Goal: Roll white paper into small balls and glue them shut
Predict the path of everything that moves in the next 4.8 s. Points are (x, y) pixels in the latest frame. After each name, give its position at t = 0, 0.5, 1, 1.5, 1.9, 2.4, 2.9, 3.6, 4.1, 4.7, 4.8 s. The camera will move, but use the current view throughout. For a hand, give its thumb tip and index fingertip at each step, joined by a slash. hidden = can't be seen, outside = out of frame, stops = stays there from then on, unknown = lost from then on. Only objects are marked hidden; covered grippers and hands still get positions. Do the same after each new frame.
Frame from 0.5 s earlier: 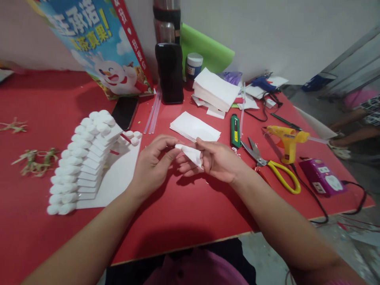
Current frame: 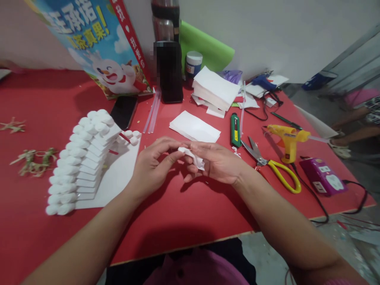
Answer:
small white paper wad: (192, 157) (190, 150) (184, 156) (184, 154) (186, 151) (186, 152) (192, 155) (183, 148) (183, 155) stops
left hand: (181, 151)/(187, 151) (183, 150)/(184, 149) (189, 161)/(186, 153) (187, 158)/(188, 154) (185, 154)/(191, 151) (184, 153)/(181, 152) (184, 153)/(183, 152) (185, 150)/(182, 149) (189, 160)/(184, 152) (190, 162)/(180, 157) (190, 163)/(180, 158)
right hand: (188, 147)/(180, 148) (186, 152)/(190, 156) (189, 158)/(186, 162) (188, 156)/(184, 160) (188, 152)/(186, 155) (185, 158)/(184, 158) (190, 144)/(182, 152) (188, 151)/(185, 158) (189, 157)/(183, 161) (190, 160)/(182, 163) (189, 160)/(183, 166)

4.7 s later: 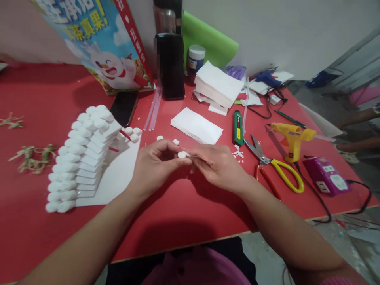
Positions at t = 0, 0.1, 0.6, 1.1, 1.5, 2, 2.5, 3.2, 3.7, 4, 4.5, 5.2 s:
small white paper wad: (183, 154) (183, 156) (186, 151) (186, 147) (177, 149) (180, 146) (187, 150) (187, 150) (186, 149) (185, 151) (185, 149) (185, 156)
left hand: (192, 160)/(181, 155) (192, 161)/(181, 156) (188, 154)/(192, 149) (187, 149)/(187, 148) (180, 154)/(185, 157) (184, 151)/(188, 153) (190, 152)/(194, 154) (188, 150)/(189, 150) (190, 152)/(188, 152) (191, 155)/(185, 153) (190, 152)/(191, 150) (192, 160)/(189, 154)
right hand: (191, 158)/(183, 161) (191, 158)/(184, 164) (190, 152)/(187, 158) (195, 133)/(189, 150) (198, 130)/(189, 147) (193, 150)/(189, 143) (194, 151)/(190, 153) (198, 133)/(196, 145) (189, 150)/(192, 157) (192, 154)/(191, 161) (189, 152)/(190, 159) (192, 156)/(189, 165)

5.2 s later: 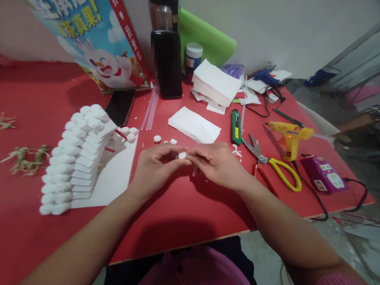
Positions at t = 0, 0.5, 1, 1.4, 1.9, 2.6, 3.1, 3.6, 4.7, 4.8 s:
small white paper wad: (182, 156) (186, 151) (179, 144) (182, 146) (174, 140) (170, 139) (170, 139) (171, 139) (174, 140) (176, 140)
yellow hot glue gun: (291, 135) (291, 135) (291, 135) (289, 135) (256, 124) (213, 150) (211, 151) (212, 150) (233, 140) (256, 136)
left hand: (190, 160)/(187, 154) (192, 154)/(189, 155) (181, 147)/(176, 147) (182, 149)/(177, 151) (171, 142)/(170, 144) (173, 141)/(171, 144) (172, 140)/(172, 145) stops
right hand: (189, 156)/(187, 165) (186, 151)/(192, 158) (252, 151)/(259, 165) (278, 141)/(286, 149) (239, 135)/(234, 140) (200, 158)/(207, 173) (199, 159)/(208, 177) (199, 158)/(210, 178) (217, 147)/(222, 168) (237, 144)/(240, 162)

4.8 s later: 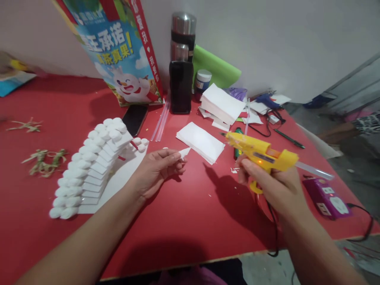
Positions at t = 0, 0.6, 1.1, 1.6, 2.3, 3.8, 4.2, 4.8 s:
small white paper wad: (185, 153) (188, 156) (186, 155) (190, 163) (189, 162) (185, 162) stops
yellow hot glue gun: (260, 155) (276, 155) (290, 155) stops
left hand: (183, 154)/(180, 159) (187, 158)/(183, 162) (186, 159)/(180, 159) (192, 166)/(186, 164) (193, 162)/(187, 162) (193, 169)/(182, 162) (193, 168)/(179, 165) (192, 168)/(179, 166)

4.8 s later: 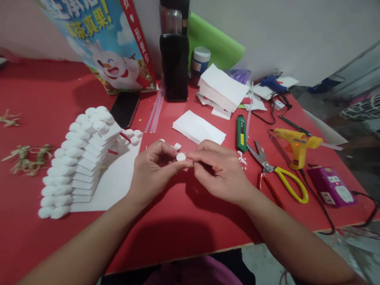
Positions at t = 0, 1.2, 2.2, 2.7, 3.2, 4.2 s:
yellow hot glue gun: (298, 144) (298, 144) (298, 144) (298, 144) (298, 144) (247, 182)
left hand: (190, 162)/(176, 159) (191, 161)/(177, 159) (191, 162)/(183, 157) (190, 156)/(183, 152) (186, 154)/(185, 159) (195, 163)/(183, 161)
right hand: (197, 162)/(183, 163) (197, 164)/(185, 170) (191, 159)/(187, 156) (202, 154)/(198, 159) (283, 150)/(295, 161) (227, 189)/(223, 197)

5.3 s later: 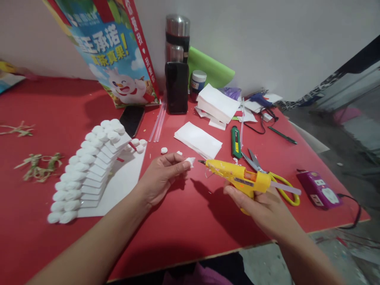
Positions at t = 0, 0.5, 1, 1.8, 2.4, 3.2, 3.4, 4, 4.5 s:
small white paper wad: (190, 162) (190, 161) (189, 158) (183, 156) (184, 158) (182, 160) (182, 160) (186, 159) (190, 164)
yellow hot glue gun: (240, 180) (265, 163) (282, 152) stops
left hand: (194, 163)/(184, 165) (194, 162)/(187, 165) (190, 159)/(186, 164) (186, 157)/(185, 158) (190, 162)/(181, 161) (187, 162)/(183, 161) (188, 164)/(183, 161) (191, 160)/(184, 160) (196, 170)/(190, 164)

